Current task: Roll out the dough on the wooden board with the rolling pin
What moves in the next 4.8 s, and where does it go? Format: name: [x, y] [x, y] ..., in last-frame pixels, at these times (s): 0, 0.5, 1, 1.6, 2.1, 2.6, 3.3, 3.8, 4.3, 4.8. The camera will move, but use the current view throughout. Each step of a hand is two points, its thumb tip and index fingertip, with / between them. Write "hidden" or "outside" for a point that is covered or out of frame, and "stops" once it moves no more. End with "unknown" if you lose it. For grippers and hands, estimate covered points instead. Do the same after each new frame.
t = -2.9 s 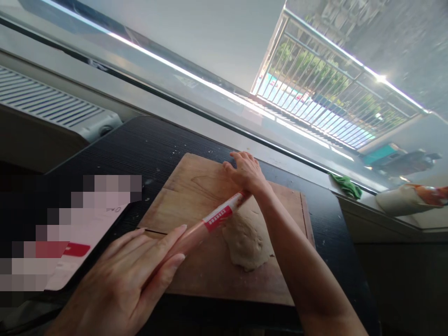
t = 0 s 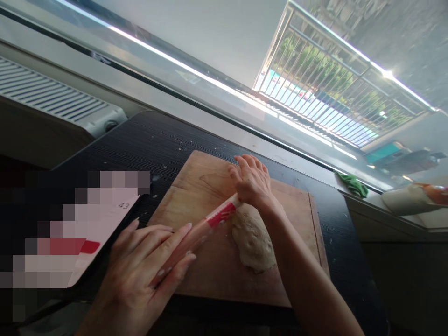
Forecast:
wooden rolling pin with red and white label: [206, 224] [208, 226] [216, 233] [219, 236] [219, 236] [217, 232] [223, 222] [222, 222] [224, 225] [246, 229]
left hand: [187, 258]/[192, 229] [181, 258]/[189, 231] [184, 258]/[203, 238] [187, 271]/[202, 244] [184, 265]/[200, 240] [184, 257]/[195, 231] [196, 249]/[205, 222] [194, 249]/[201, 225] [194, 250]/[199, 224] [232, 207]/[234, 204]
right hand: [231, 167]/[235, 158] [243, 177]/[239, 173] [262, 207]/[263, 188] [263, 206]/[264, 186] [270, 222]/[271, 200] [260, 199]/[260, 182] [262, 164]/[264, 155] [252, 160]/[256, 154] [255, 165]/[258, 157] [293, 237]/[285, 226]

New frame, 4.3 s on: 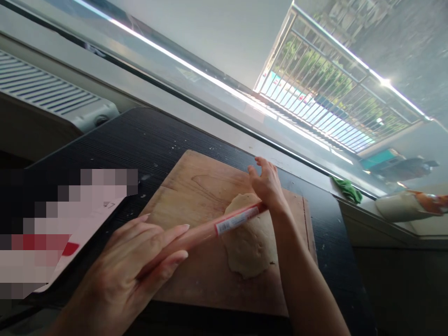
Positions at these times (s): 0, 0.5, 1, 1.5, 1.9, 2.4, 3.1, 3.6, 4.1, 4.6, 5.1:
wooden rolling pin with red and white label: [214, 229] [236, 234] [246, 228] [253, 231] [239, 241] [241, 240] [241, 241] [238, 244] [243, 240] [248, 239] [248, 239]
left hand: [179, 256]/[186, 228] [222, 211]/[225, 207] [273, 189]/[272, 180] [285, 185]/[283, 177] [262, 197]/[259, 185] [258, 198]/[257, 187] [264, 201]/[258, 185] [258, 206]/[253, 189] [263, 199]/[258, 182] [269, 198]/[263, 181] [264, 202]/[260, 182]
right hand: [250, 167]/[253, 159] [285, 244]/[277, 231] [279, 281]/[282, 257] [276, 292]/[278, 266] [271, 297]/[274, 273] [272, 297]/[275, 269] [278, 302]/[281, 271] [271, 311]/[272, 279] [277, 311]/[277, 280] [282, 307]/[283, 275] [290, 293]/[286, 268]

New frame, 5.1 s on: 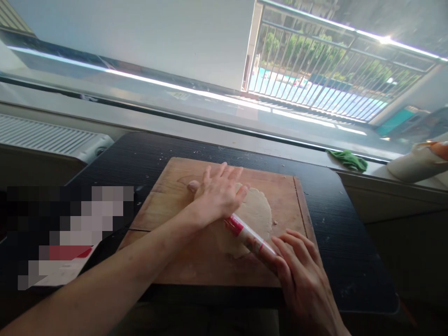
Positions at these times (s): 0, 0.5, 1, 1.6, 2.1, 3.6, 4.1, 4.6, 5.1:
wooden rolling pin with red and white label: [232, 223] [226, 232] [223, 243] [222, 246] [226, 242] [223, 250] [225, 242] [218, 234] [223, 246]
left hand: [245, 187]/[241, 171] [233, 200]/[232, 180] [221, 225]/[226, 200] [216, 240]/[228, 212] [229, 232]/[235, 205] [211, 261]/[222, 239] [214, 250]/[223, 229] [202, 252]/[211, 227] [204, 274]/[215, 245]
right hand: [277, 264]/[271, 243] [278, 261]/[271, 242] [274, 272]/[277, 243] [283, 268]/[275, 246] [292, 239]/[285, 221] [280, 231]/[270, 226] [289, 227]/[278, 213] [266, 194]/[263, 187] [265, 189]/[263, 179]

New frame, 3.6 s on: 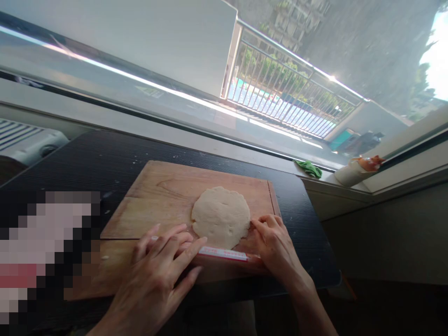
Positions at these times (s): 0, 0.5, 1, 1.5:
wooden rolling pin with red and white label: [206, 253] [209, 244] [201, 238] [207, 248]
left hand: [194, 265]/[206, 242] [198, 254]/[207, 232] [186, 256]/[196, 231] [188, 278]/[200, 247]
right hand: [257, 230]/[249, 226] [265, 225]/[256, 214] [246, 198]/[243, 191] [245, 194]/[243, 184]

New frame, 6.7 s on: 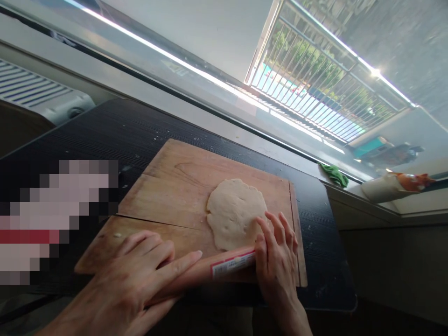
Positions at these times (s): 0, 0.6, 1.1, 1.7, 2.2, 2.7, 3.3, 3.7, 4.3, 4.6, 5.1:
wooden rolling pin with red and white label: [207, 270] [210, 263] [223, 216] [226, 221] [226, 220] [223, 222] [224, 214] [218, 219] [216, 198] [215, 196] [215, 193]
left hand: [177, 282]/[200, 254] [171, 268]/[200, 246] [233, 186]/[224, 192] [226, 195]/[216, 204] [224, 197]/[216, 206] [223, 196]/[216, 206] [221, 193]/[213, 201] [211, 213]/[209, 215] [210, 175]/[209, 175] [209, 163]/[209, 165] [208, 171]/[211, 159]
right hand: [263, 236]/[257, 217] [265, 246]/[263, 226] [273, 220]/[271, 232] [275, 227]/[272, 240] [278, 228]/[271, 237] [276, 225]/[270, 235] [279, 208]/[273, 218] [275, 209]/[268, 203] [253, 171]/[252, 170] [257, 168]/[253, 167] [248, 174]/[249, 164]

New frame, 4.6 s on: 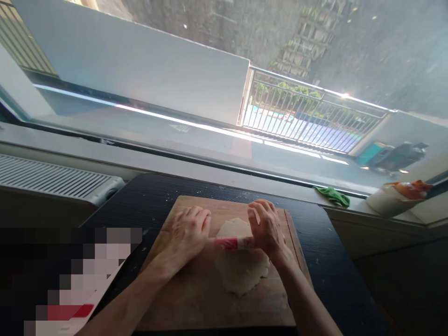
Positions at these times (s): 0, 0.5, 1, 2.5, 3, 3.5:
wooden rolling pin with red and white label: [219, 244] [218, 241] [220, 237] [222, 233] [224, 228] [226, 235]
left hand: [211, 215]/[212, 215] [210, 222]/[212, 211] [208, 213]/[208, 205] [213, 216]/[212, 206] [217, 208]/[214, 199] [216, 212]/[215, 212]
right hand: [251, 210]/[248, 209] [245, 216]/[245, 206] [250, 209]/[247, 208] [255, 208]/[253, 209] [257, 211]/[256, 211] [260, 231]/[261, 237]

